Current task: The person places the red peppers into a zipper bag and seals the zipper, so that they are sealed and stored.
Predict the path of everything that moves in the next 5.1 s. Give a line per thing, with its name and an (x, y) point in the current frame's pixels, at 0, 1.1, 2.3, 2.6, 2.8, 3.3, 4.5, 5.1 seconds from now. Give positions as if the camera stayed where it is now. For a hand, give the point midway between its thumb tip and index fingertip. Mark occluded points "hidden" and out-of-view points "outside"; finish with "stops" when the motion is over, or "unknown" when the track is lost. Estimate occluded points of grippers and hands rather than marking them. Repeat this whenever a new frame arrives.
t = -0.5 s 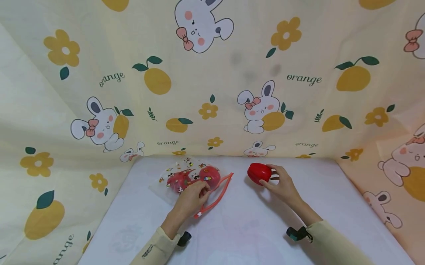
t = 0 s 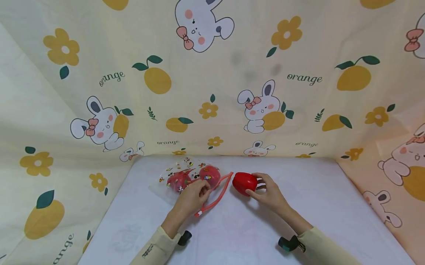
red bell pepper: (244, 183) (228, 187) (221, 178) (217, 177) (216, 176) (213, 176) stops
left hand: (214, 192) (216, 191) (218, 191) (217, 191) (218, 191) (217, 192) (209, 200) (205, 210)
right hand: (253, 183) (236, 186) (230, 181) (228, 180) (228, 180) (225, 180) (220, 204) (214, 216)

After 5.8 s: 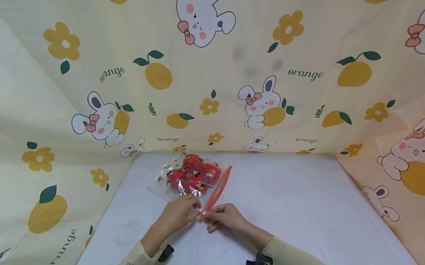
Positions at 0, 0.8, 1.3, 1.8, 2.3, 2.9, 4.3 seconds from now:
right hand: (209, 215) (207, 211) (206, 209) (206, 210) (207, 207) (211, 202) (220, 193)

